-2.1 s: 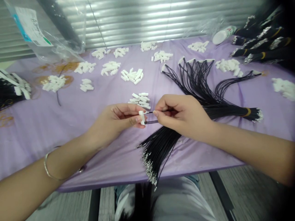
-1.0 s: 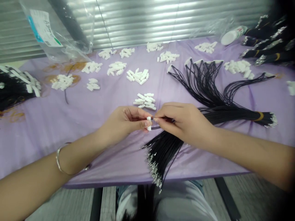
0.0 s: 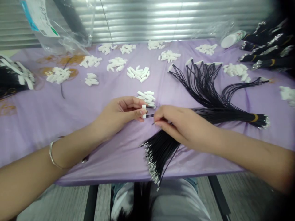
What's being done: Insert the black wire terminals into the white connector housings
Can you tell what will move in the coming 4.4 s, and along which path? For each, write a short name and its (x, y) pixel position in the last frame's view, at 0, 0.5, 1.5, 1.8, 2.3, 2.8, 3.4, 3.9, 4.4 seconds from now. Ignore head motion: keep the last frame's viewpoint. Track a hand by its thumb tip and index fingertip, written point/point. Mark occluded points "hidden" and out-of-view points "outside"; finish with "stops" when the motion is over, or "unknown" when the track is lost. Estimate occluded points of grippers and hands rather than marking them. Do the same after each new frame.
white connector housing: (144, 112) (149, 119) (149, 120) (149, 121) (146, 117) (144, 110) (145, 115) (147, 117) (144, 112)
small bunch of black wires: (153, 111) (158, 119) (158, 119) (158, 120) (158, 112) (156, 105) (156, 114) (156, 116) (154, 113)
left hand: (149, 112)/(148, 108) (154, 120)/(155, 115) (153, 119)/(155, 115) (153, 121)/(156, 116) (150, 112)/(154, 107) (144, 116)/(152, 106) (151, 114)/(149, 110) (152, 117)/(152, 112) (148, 113)/(147, 107)
right hand: (158, 123)/(157, 125) (162, 114)/(161, 116) (162, 116)/(162, 118) (159, 117)/(159, 118) (164, 114)/(160, 112) (157, 131)/(158, 132) (163, 116)/(164, 120) (164, 122)/(165, 126) (164, 122)/(162, 126)

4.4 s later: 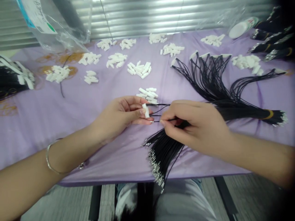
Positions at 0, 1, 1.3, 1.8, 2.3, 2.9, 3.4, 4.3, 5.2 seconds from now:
small bunch of black wires: (157, 111) (155, 112) (155, 113) (154, 113) (153, 112) (153, 111) (156, 108) (159, 105) (154, 114)
right hand: (167, 120)/(165, 125) (161, 120)/(163, 122) (162, 118)/(164, 123) (157, 118)/(159, 123) (156, 117)/(159, 120) (154, 115)/(156, 121) (156, 115)/(157, 119) (156, 125)/(154, 128) (156, 119)/(159, 121)

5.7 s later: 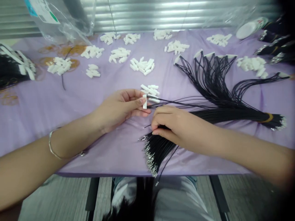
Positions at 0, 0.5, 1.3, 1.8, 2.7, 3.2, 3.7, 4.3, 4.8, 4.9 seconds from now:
white connector housing: (145, 101) (145, 102) (153, 110) (152, 112) (153, 116) (154, 116) (155, 110) (181, 50) (265, 14) (235, 53)
small bunch of black wires: (157, 103) (155, 102) (161, 112) (160, 114) (158, 118) (159, 117) (161, 112) (189, 64) (277, 21) (229, 65)
left hand: (149, 101)/(149, 101) (150, 101)/(149, 100) (156, 110)/(154, 108) (157, 113)/(154, 111) (157, 118)/(154, 117) (155, 118)/(154, 118) (156, 112)/(154, 113) (157, 134)/(168, 123) (158, 140)/(165, 141) (157, 134)/(166, 132)
right hand: (154, 130)/(156, 132) (161, 116)/(158, 117) (167, 111)/(169, 114) (165, 110)/(165, 116) (161, 114)/(159, 118) (162, 114)/(159, 118) (161, 114)/(162, 110) (174, 87)/(179, 92) (232, 52)/(246, 49) (219, 63)/(244, 55)

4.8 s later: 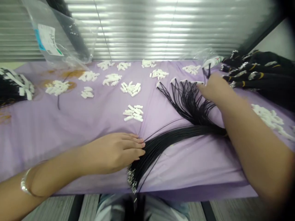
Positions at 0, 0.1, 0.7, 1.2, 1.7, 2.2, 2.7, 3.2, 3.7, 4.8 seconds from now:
white connector housing: (207, 64) (193, 86) stops
small bunch of black wires: (208, 73) (192, 93) stops
black wire pair with metal terminals: (159, 130) (159, 130) (138, 127) (142, 127) (142, 133) (138, 145) (140, 143) (140, 141) (134, 139) (140, 131)
left hand: (137, 156)/(145, 156) (137, 151)/(146, 148) (129, 120)/(134, 116) (128, 125)/(132, 124) (131, 124)/(134, 116) (131, 127)/(134, 120) (133, 127)/(132, 120) (133, 128)/(132, 122) (132, 125)/(132, 122) (133, 127)/(133, 125)
right hand: (197, 82)/(207, 80) (190, 89)/(208, 84) (148, 135)/(146, 137) (149, 129)/(150, 129) (149, 129)/(150, 131) (144, 146)/(141, 146) (144, 142)/(144, 144) (144, 138)/(144, 141) (139, 136)/(141, 140) (145, 132)/(149, 137)

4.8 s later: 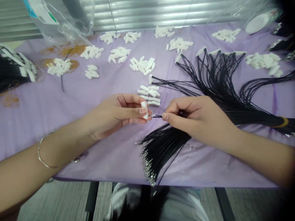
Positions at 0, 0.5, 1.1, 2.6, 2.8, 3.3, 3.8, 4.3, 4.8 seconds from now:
white connector housing: (145, 110) (145, 112) (146, 113) stops
black wire pair with metal terminals: (159, 116) (159, 116) (159, 117) (160, 119) stops
left hand: (150, 111)/(149, 109) (151, 114)/(149, 109) (152, 116)/(149, 111) (151, 119)/(147, 113) (151, 118)/(147, 113) (153, 119)/(148, 113) (153, 120)/(148, 114) (152, 122)/(145, 116) (152, 119)/(146, 114)
right hand: (165, 117)/(170, 124) (165, 118)/(171, 125) (165, 119)/(173, 126) (168, 121)/(174, 128) (168, 122)/(174, 128) (169, 122)/(174, 129) (170, 122)/(176, 129) (171, 122)/(175, 129) (168, 121)/(168, 126)

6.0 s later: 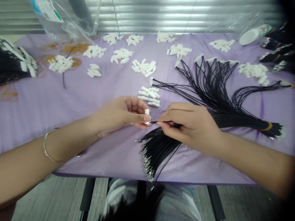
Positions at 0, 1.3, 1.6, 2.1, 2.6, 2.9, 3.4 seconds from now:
right hand: (162, 123)/(159, 126) (158, 122)/(159, 128) (160, 121)/(160, 125) (163, 122)/(163, 126) (164, 124)/(166, 127) stops

